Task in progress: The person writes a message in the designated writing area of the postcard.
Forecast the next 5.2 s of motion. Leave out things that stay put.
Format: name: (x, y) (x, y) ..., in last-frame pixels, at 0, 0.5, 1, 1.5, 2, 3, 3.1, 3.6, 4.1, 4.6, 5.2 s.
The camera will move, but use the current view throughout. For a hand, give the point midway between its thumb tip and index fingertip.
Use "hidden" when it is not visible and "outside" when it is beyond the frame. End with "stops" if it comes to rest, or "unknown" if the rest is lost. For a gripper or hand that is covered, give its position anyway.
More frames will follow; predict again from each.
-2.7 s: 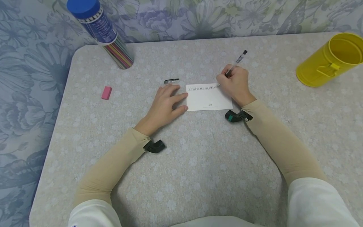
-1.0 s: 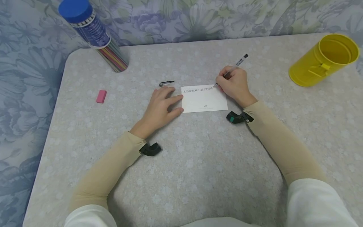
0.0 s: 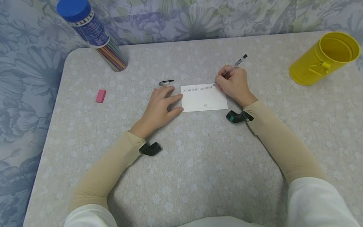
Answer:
clear pen with black grip: (230, 70) (231, 70) (231, 69) (230, 70) (231, 70) (239, 67) (239, 67) (239, 67) (239, 66) (242, 63) (246, 63)
right hand: (215, 78) (215, 79) (216, 78) (215, 78) (215, 79) (219, 75) (220, 74) (220, 74) (219, 72) (221, 69) (225, 66)

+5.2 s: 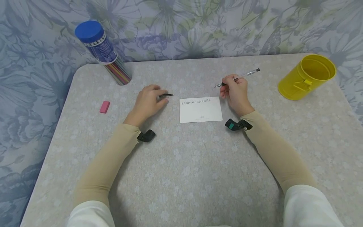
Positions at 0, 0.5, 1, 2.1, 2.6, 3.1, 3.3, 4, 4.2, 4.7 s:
clear pen with black grip: (238, 78) (239, 78) (241, 76) (222, 80) (224, 81) (221, 83) (217, 84) (218, 84) (216, 85) (219, 82)
clear pen cap with black clip: (166, 95) (165, 97) (161, 93) (190, 86) (190, 84) (193, 84) (193, 86) (194, 85) (194, 86) (196, 83)
left hand: (163, 96) (161, 96) (157, 93) (184, 88) (186, 86) (188, 85) (190, 86) (191, 87) (191, 88) (193, 84)
right hand: (219, 81) (220, 80) (222, 78) (202, 83) (203, 82) (200, 84) (199, 85) (199, 85) (199, 86) (202, 82)

